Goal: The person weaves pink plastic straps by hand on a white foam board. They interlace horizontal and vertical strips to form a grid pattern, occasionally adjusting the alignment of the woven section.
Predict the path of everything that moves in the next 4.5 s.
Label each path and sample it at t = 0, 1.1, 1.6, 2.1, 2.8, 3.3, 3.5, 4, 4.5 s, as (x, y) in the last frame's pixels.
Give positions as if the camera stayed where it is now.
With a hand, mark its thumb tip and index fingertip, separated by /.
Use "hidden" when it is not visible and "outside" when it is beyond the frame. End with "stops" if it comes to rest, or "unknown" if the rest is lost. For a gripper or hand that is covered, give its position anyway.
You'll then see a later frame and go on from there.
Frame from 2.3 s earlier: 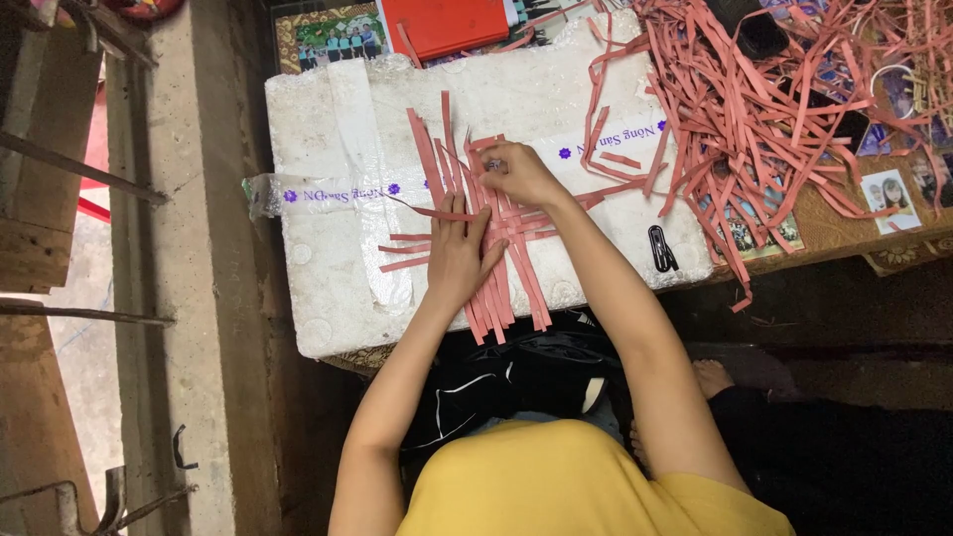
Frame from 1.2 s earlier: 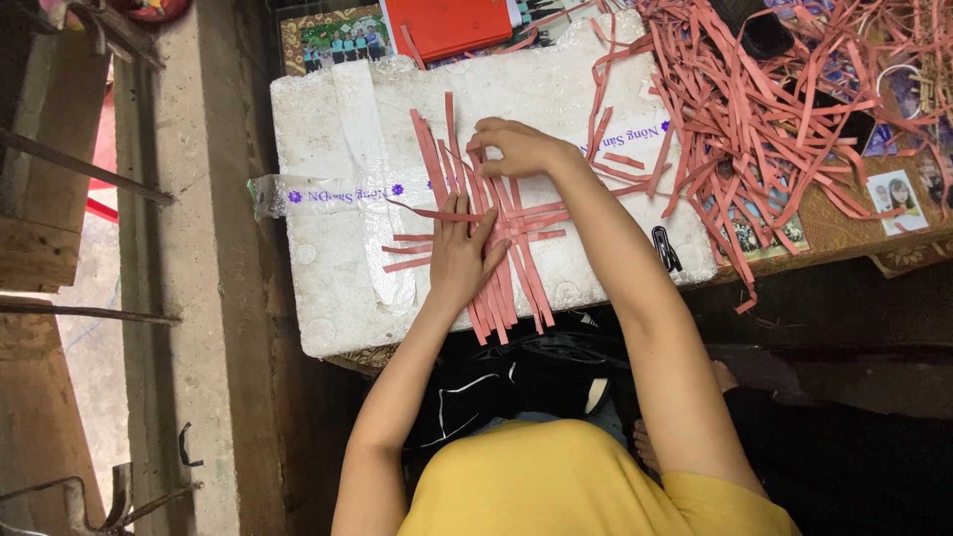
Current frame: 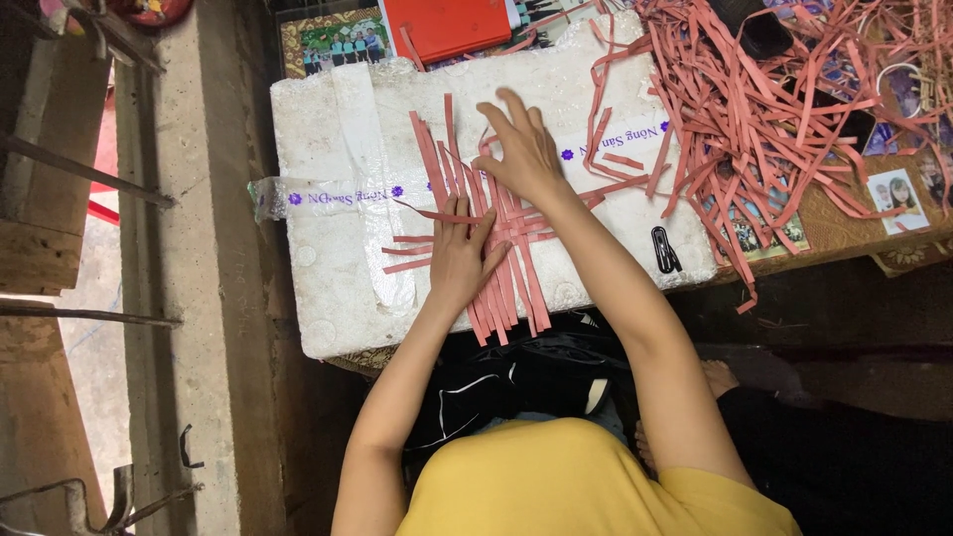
woven pink strap grid: (491, 238) (475, 238) (474, 235) stops
pink plastic strap: (491, 220) (470, 206) (465, 205) (465, 205) (463, 202) (462, 209) (461, 209) (454, 223) (450, 223)
left hand: (508, 243)/(494, 210) (439, 191)/(443, 189) (461, 175)/(438, 167) (456, 168)/(443, 160) (458, 183)/(449, 183) (433, 196)/(444, 170) (427, 207)/(431, 190) (429, 226)/(433, 222) (454, 251)/(437, 215)
right hand: (478, 160)/(480, 110) (467, 207)/(467, 205) (471, 210)/(469, 207) (475, 209)/(475, 206) (471, 190)/(474, 189) (469, 205)/(461, 202) (473, 210)/(462, 186) (458, 224)/(453, 213) (459, 227)/(458, 221)

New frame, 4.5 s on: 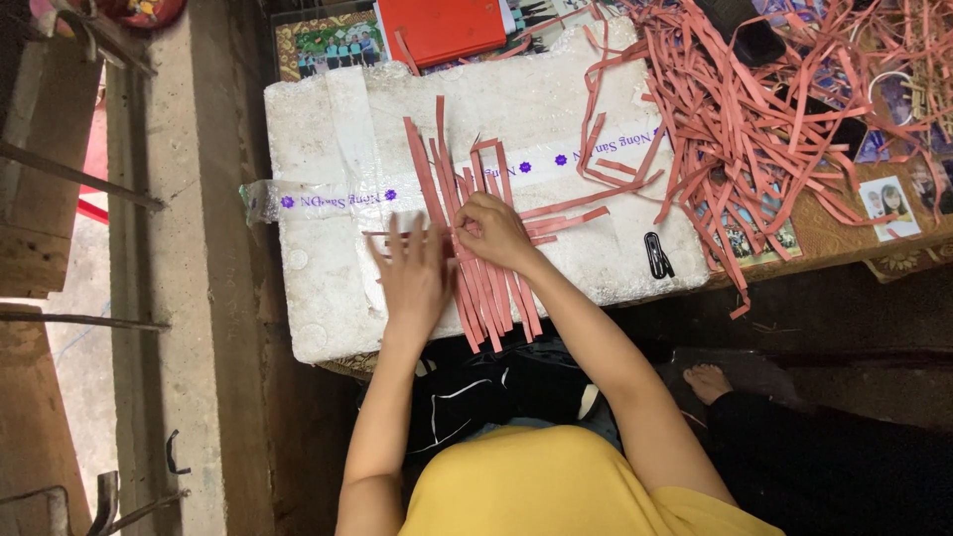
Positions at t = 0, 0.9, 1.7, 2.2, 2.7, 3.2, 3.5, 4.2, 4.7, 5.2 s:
pink plastic strap: (451, 231) (478, 223) (481, 226) (481, 226) (488, 225) (497, 220) stops
left hand: (455, 260)/(438, 224) (465, 257)/(449, 227) (465, 256)/(447, 225) (465, 256)/(447, 229) (478, 242)/(482, 219) (501, 248)/(488, 209) (503, 248)/(489, 209) (498, 247)/(491, 211) (499, 247)/(491, 212) (505, 251)/(502, 217)
right hand: (460, 235)/(459, 229) (494, 231)/(490, 219) (502, 246)/(493, 226) (508, 228)/(500, 221) (509, 231)/(496, 210) (491, 189)/(481, 177) (487, 190)/(473, 176) (492, 185)/(487, 166) (526, 252)/(523, 246) (518, 263)/(519, 246)

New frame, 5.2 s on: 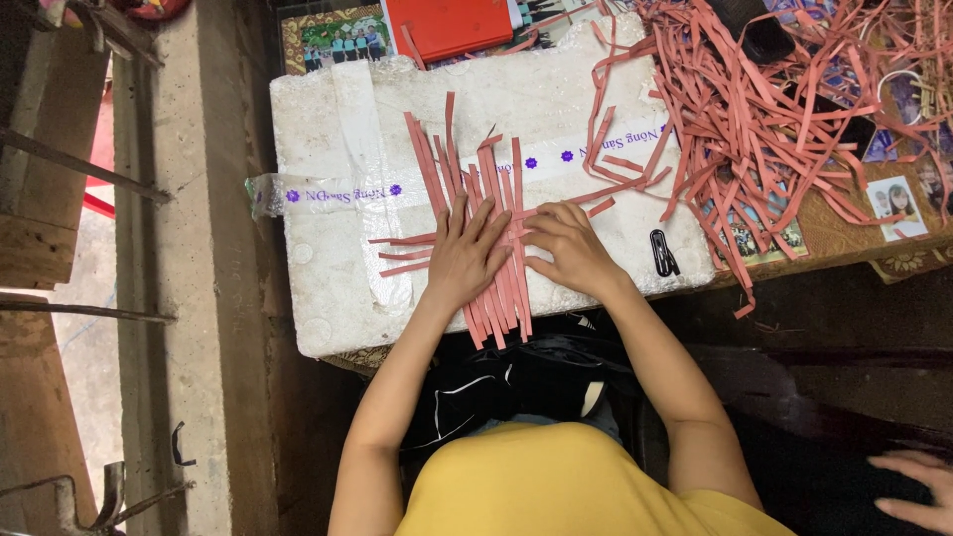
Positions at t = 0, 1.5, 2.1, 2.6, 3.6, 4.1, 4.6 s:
right hand: (523, 262)/(524, 244) (498, 175)/(498, 171) (498, 171)/(493, 153) (519, 281)/(527, 252) (528, 278)/(520, 256) (529, 273)/(519, 260) (527, 269)/(522, 258)

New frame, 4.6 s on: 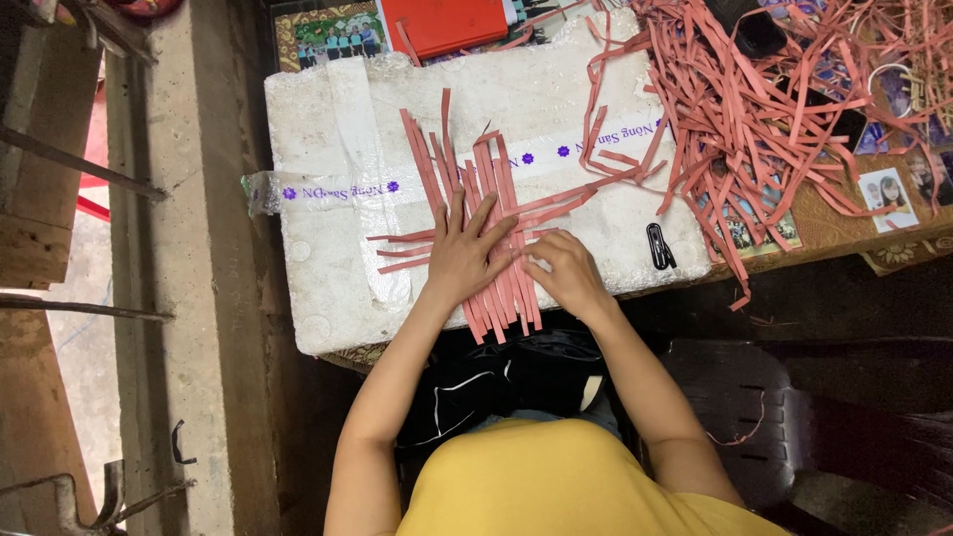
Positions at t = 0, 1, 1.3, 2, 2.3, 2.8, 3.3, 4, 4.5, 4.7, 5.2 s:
left hand: (519, 254)/(517, 222) (516, 255)/(514, 225) (516, 257)/(512, 227) (518, 258)/(513, 227) (512, 252)/(512, 230) (510, 255)/(511, 229) (501, 174)/(502, 173) (490, 166)/(480, 161) (483, 170)/(478, 164) (445, 183)/(445, 176) (433, 265)/(426, 230)
right hand: (526, 264)/(521, 254) (495, 171)/(490, 166) (491, 170)/(489, 164) (527, 234)/(529, 237) (521, 256)/(525, 242) (521, 261)/(518, 236) stops

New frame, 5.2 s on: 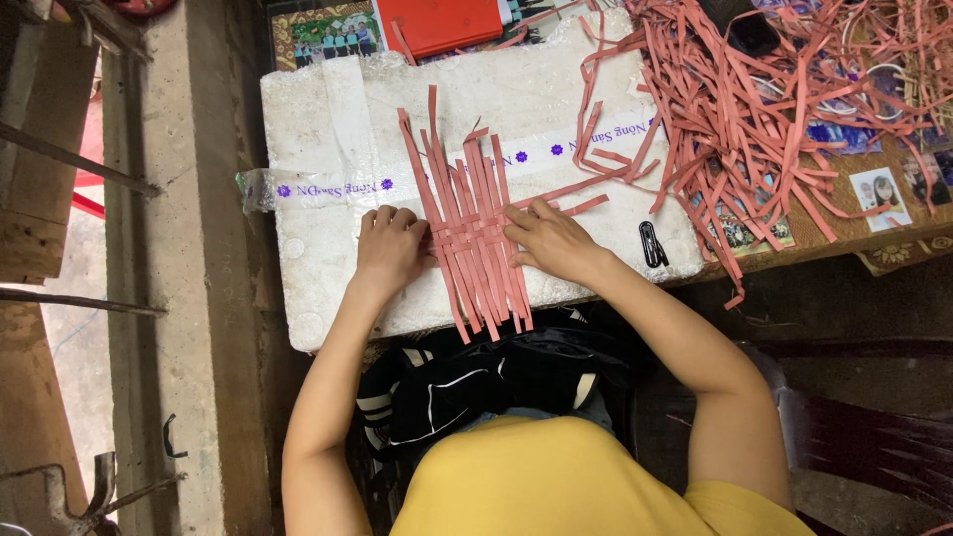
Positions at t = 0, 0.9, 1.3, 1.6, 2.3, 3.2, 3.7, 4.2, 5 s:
left hand: (430, 263)/(423, 229) (446, 265)/(432, 222) (440, 274)/(432, 227) (447, 272)/(431, 225) (442, 272)/(432, 224) (440, 276)/(430, 266) (449, 272)/(441, 265) (433, 266)/(429, 259) (437, 262)/(431, 226)

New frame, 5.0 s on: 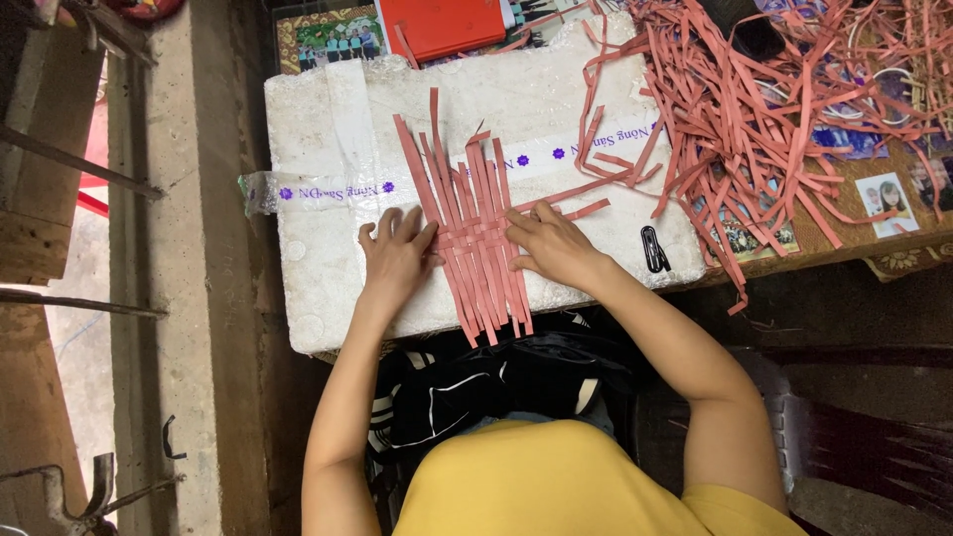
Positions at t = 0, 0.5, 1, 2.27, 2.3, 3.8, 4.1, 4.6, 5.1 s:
pink plastic strap: hidden hidden hidden hidden hidden (759, 106) (681, 117) (676, 120) (746, 91)
left hand: (439, 262)/(433, 227) (443, 262)/(437, 223) (441, 261)/(436, 219) (500, 251)/(509, 223) (500, 251)/(509, 222) (502, 251)/(519, 223) stops
right hand: (514, 268)/(510, 238) (514, 267)/(507, 237) (515, 270)/(511, 240) (516, 256)/(512, 225) (515, 256)/(512, 226) (753, 131)/(742, 123) (684, 116)/(681, 120) (678, 122)/(680, 109) (746, 85)/(757, 52)

